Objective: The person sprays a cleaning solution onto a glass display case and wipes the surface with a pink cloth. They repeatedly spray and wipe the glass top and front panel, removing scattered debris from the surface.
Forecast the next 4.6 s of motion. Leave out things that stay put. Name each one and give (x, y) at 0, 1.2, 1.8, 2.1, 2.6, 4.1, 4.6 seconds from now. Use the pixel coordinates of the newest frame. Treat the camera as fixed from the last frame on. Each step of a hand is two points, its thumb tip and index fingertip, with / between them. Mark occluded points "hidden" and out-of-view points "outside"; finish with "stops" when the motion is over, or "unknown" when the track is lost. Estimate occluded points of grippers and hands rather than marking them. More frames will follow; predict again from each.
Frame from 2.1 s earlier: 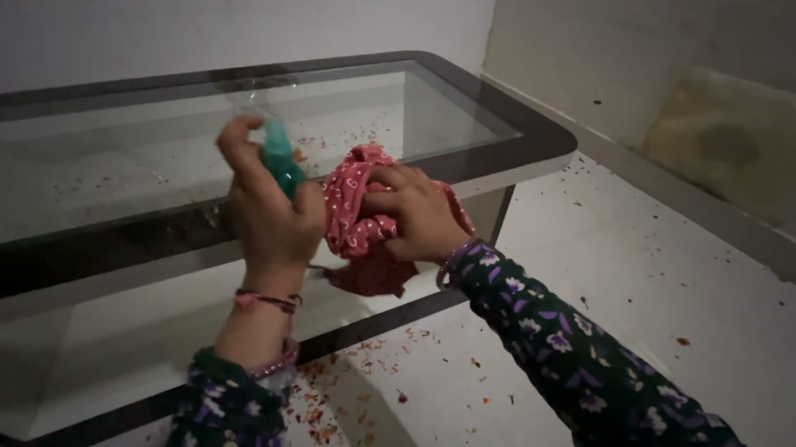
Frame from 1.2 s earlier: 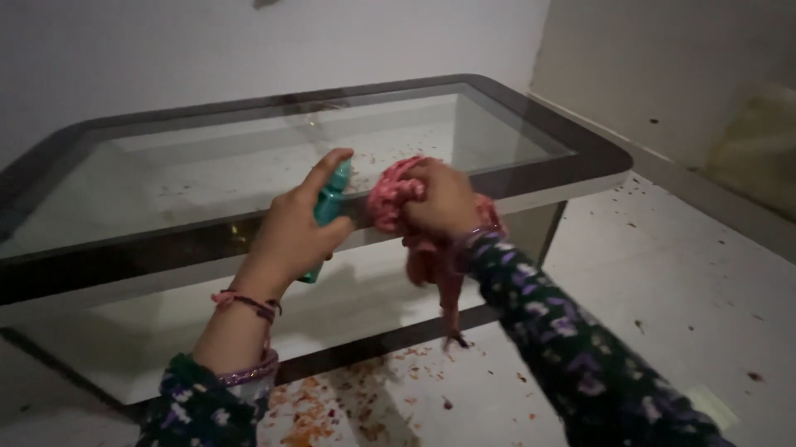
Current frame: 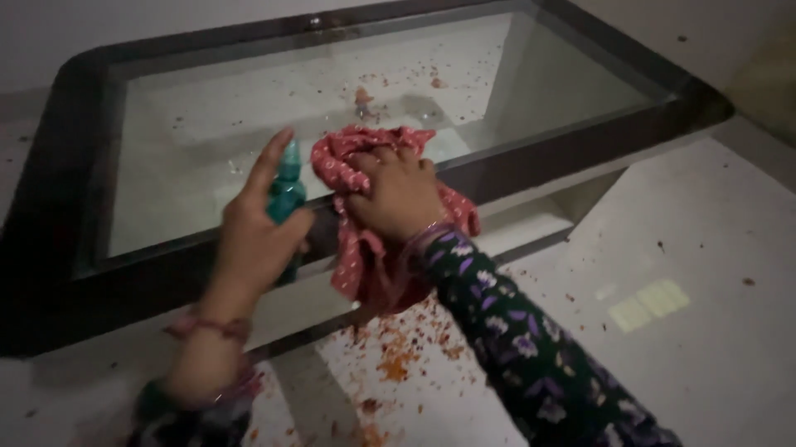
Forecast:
green spray bottle: (286, 207) (276, 235) (213, 283) (191, 293) (182, 319) (168, 328) (246, 291)
pink patterned cloth: (363, 205) (318, 244) (269, 201) (257, 218) (269, 240) (251, 225) (215, 214)
left hand: (304, 214)/(288, 129) (303, 239)/(268, 139) (234, 296)/(222, 196) (215, 301)/(194, 203) (203, 325)/(174, 222) (195, 341)/(180, 232) (266, 305)/(253, 206)
right hand: (354, 201)/(356, 159) (311, 274)/(282, 242) (295, 242)/(242, 201) (257, 248)/(225, 220) (285, 293)/(256, 266) (303, 267)/(258, 257) (244, 278)/(210, 241)

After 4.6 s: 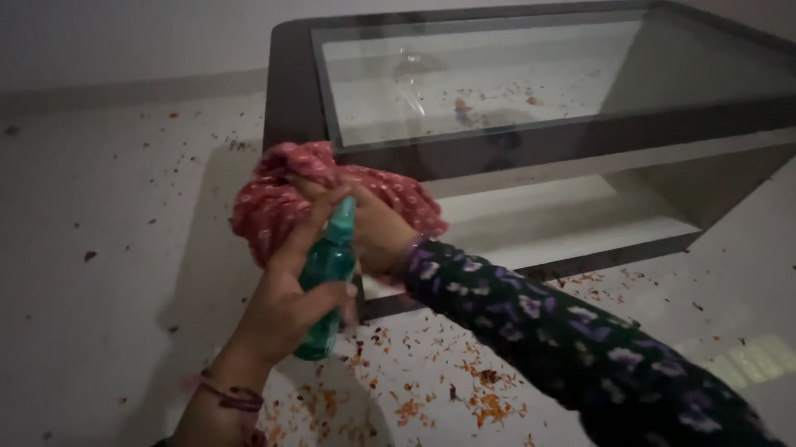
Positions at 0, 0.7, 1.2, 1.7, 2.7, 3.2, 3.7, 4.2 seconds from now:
green spray bottle: (327, 276) (340, 299) (348, 296) (354, 290) (351, 281) (351, 266) (351, 274) (353, 267)
pink patterned cloth: (298, 199) (319, 235) (344, 217) (375, 264) (355, 215) (370, 223) (359, 216) (366, 219)
left hand: (344, 292)/(342, 193) (359, 311)/(361, 226) (360, 310)/(354, 247) (366, 295)/(352, 236) (367, 286)/(352, 226) (367, 273)/(345, 215) (366, 273)/(350, 222) (371, 268)/(345, 221)
right hand: (316, 263)/(291, 223) (365, 278)/(342, 249) (366, 245)/(358, 233) (377, 299)/(374, 283) (361, 258)/(343, 230) (359, 241)/(343, 207) (371, 265)/(351, 235) (370, 274)/(358, 252)

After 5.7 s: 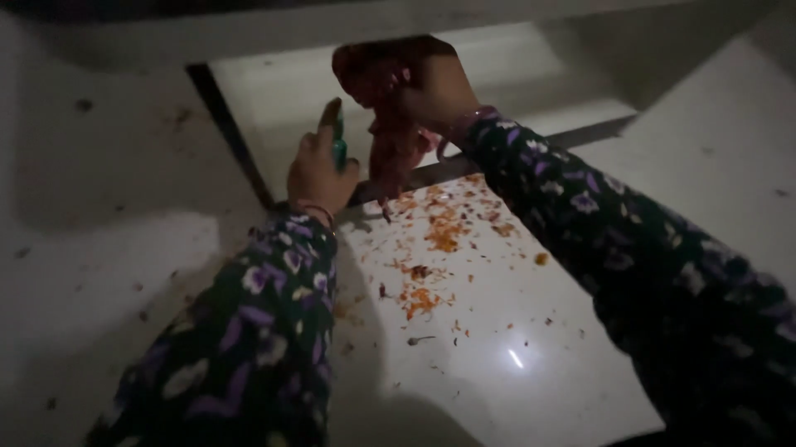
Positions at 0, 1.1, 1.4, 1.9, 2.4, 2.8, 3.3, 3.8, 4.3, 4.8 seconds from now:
green spray bottle: (338, 149) (311, 148) (312, 153) (306, 162) (307, 162) (304, 151) (285, 141) (255, 116) (283, 132) (270, 136)
pink patterned cloth: (386, 99) (392, 122) (392, 128) (444, 75) (386, 87) (424, 75) (378, 98) (321, 123) (369, 117) (328, 225)
left hand: (352, 159)/(334, 99) (325, 156)/(294, 89) (325, 162)/(300, 93) (318, 171)/(289, 102) (323, 167)/(291, 100) (318, 166)/(295, 95) (298, 144)/(267, 76) (273, 122)/(231, 56) (302, 139)/(278, 99) (289, 139)/(245, 85)
right hand: (396, 86)/(380, 51) (395, 83)/(389, 48) (391, 159)/(377, 122) (417, 92)/(430, 67) (389, 82)/(382, 53) (380, 91)/(406, 71) (381, 72)/(368, 50) (340, 116)/(325, 95) (358, 93)/(361, 92) (316, 210)/(290, 182)

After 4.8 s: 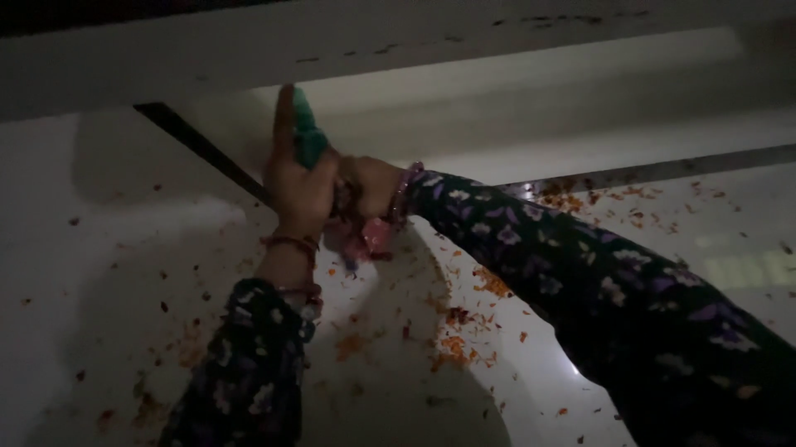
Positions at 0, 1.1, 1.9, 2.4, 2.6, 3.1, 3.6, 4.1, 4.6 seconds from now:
green spray bottle: (310, 144) (335, 156) (339, 74) (365, 78) (322, 92) (278, 70) (370, 75) (321, 114) (360, 123)
pink patterned cloth: (361, 233) (391, 131) (419, 98) (450, 73) (385, 77) (411, 88) (496, 96) (423, 90) (514, 103)
left hand: (328, 147)/(290, 93) (354, 159)/(325, 95) (351, 91)/outside (391, 104)/outside (345, 121)/outside (302, 114)/outside (393, 107)/outside (358, 130)/outside (402, 139)/(382, 18)
right hand: (349, 217)/(328, 187) (412, 188)/(397, 155) (422, 140)/(402, 67) (459, 76)/outside (409, 103)/outside (435, 154)/(377, 31) (477, 172)/(494, 91) (441, 143)/(413, 69) (536, 180)/(509, 128)

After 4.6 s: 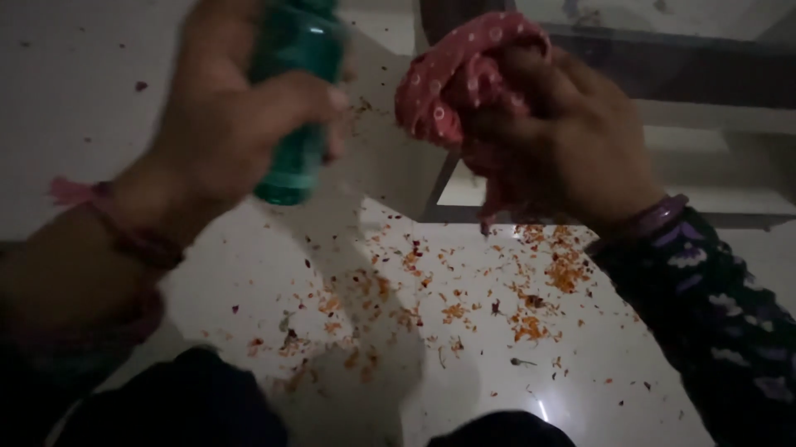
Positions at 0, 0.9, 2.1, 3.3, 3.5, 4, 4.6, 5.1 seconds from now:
green spray bottle: (298, 68) (346, 28) (355, 35) outside outside outside outside outside
pink patterned cloth: (470, 97) outside (424, 77) (386, 53) (398, 12) (386, 110) (423, 76) (436, 87)
left hand: (336, 92)/outside (363, 62)/outside (378, 53)/outside (310, 25)/outside (294, 28)/outside (309, 29)/outside (333, 33)/outside outside
right hand: (483, 177)/(459, 117) (433, 136)/(454, 18) (399, 70)/(407, 23) (373, 69)/(363, 22) (383, 14)/outside (343, 56)/(345, 38) (395, 55)/(388, 22) (430, 83)/(418, 45)

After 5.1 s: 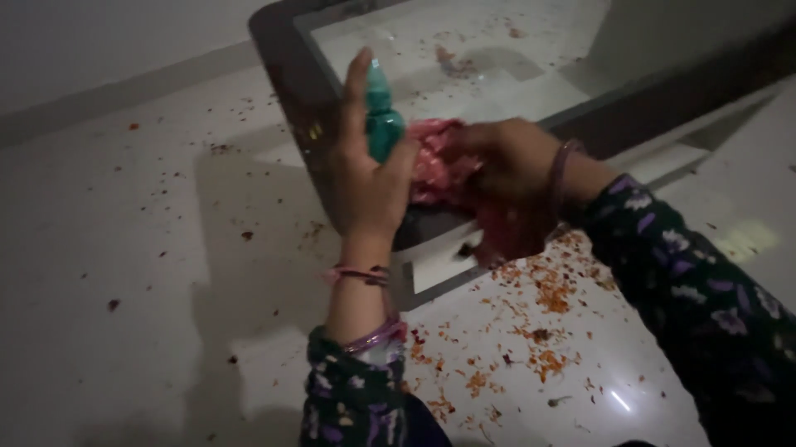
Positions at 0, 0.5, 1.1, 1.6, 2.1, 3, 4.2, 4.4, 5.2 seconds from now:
green spray bottle: (384, 130) (402, 115) (416, 109) (389, 109) (391, 121) (449, 139) (466, 166) (456, 160) (433, 174)
pink patterned cloth: (458, 174) (481, 183) (495, 201) (465, 200) (460, 126) (504, 227) (501, 178) (528, 230) (502, 221)
left hand: (403, 138)/(360, 54) (427, 118)/(384, 59) (440, 112)/(420, 102) (411, 121)/(361, 37) (417, 122)/(371, 48) (474, 142)/(450, 80) (485, 171)/(449, 85) (477, 166)/(434, 91) (455, 176)/(421, 98)
right hand: (453, 173)/(430, 150) (468, 182)/(446, 149) (476, 183)/(448, 146) (420, 152)/(408, 124) (446, 117)/(439, 92) (498, 207)/(469, 199) (453, 155)/(448, 141) (461, 196)/(451, 186) (521, 227)/(490, 213)

